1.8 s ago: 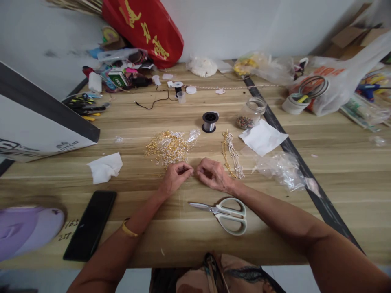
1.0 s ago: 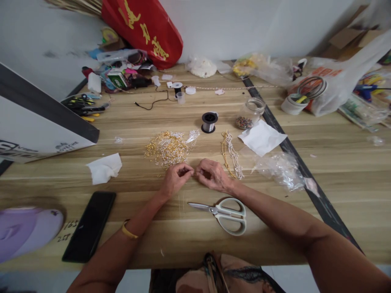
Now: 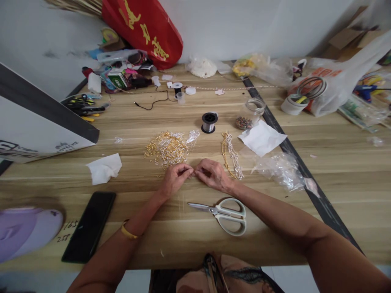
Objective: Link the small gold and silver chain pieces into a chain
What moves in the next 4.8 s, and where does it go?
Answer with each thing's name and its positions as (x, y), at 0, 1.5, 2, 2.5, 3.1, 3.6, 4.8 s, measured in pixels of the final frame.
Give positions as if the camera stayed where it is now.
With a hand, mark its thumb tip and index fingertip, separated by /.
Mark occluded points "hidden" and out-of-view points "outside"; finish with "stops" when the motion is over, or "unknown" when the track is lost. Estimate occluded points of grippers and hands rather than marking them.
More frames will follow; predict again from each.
thin wire strand with gold and silver chain pieces: (194, 173) (196, 174) (194, 173) (194, 173) (195, 174) (192, 175) (187, 179)
left hand: (193, 172)/(193, 174) (195, 174)/(195, 175) (193, 173)/(193, 175) (193, 175)/(192, 178) (194, 181)/(193, 184) (189, 191)/(187, 193) (178, 165)/(181, 166)

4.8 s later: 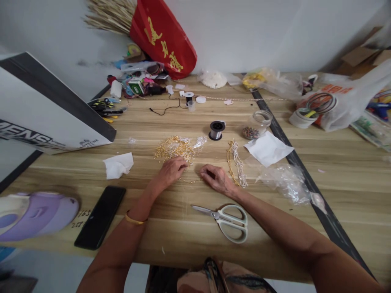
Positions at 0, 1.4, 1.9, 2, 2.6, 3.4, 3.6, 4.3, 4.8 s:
left hand: (185, 167)/(187, 169) (187, 169)/(188, 171) (186, 169)/(188, 169) (186, 168)/(188, 168) (197, 174)/(197, 171) (193, 178)/(193, 181) (192, 179)/(192, 182) (196, 173)/(196, 175) (200, 174)/(199, 176)

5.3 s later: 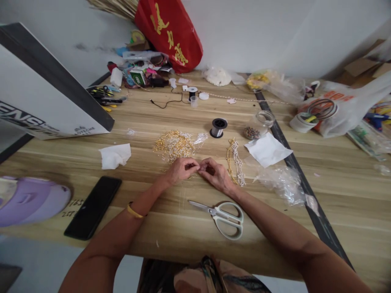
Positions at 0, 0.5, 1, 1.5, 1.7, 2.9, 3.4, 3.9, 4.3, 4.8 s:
left hand: (199, 168)/(199, 170) (197, 174)/(197, 172) (189, 177)/(190, 180) (187, 174)/(188, 175) (180, 162)/(182, 163) (175, 162)/(177, 164) (173, 167)/(175, 170) (174, 166)/(175, 169) (168, 164)/(172, 166) (166, 168)/(168, 171)

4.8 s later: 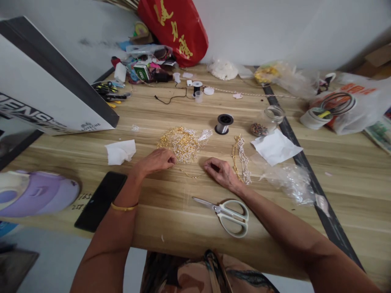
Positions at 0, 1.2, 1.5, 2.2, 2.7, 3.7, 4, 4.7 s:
left hand: (170, 164)/(172, 168) (183, 158)/(184, 158) (187, 159)/(186, 158) (185, 157)/(187, 159) (191, 157)/(192, 157) (194, 156)/(194, 157) (194, 156)/(194, 158) (196, 154)/(193, 153)

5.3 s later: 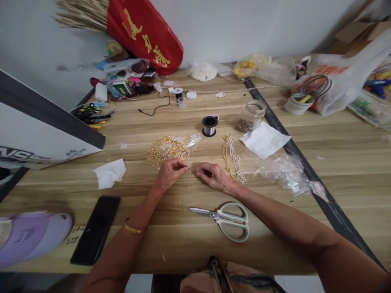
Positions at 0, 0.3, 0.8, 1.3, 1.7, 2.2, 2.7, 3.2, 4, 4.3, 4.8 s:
tiny silver chain piece: (188, 168) (191, 168) (193, 169) (194, 169) (194, 170) stops

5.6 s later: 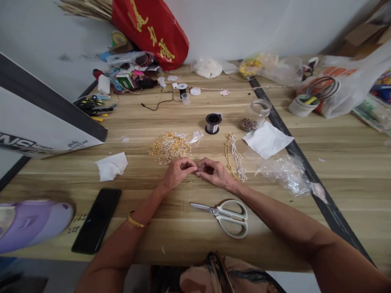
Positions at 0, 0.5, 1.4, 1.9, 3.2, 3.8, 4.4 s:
left hand: (197, 169)/(196, 170) (196, 168)/(195, 168) (188, 161)/(187, 162) (172, 154)/(171, 154) (173, 166)/(175, 168) (175, 165)/(177, 167) (177, 165)/(179, 168)

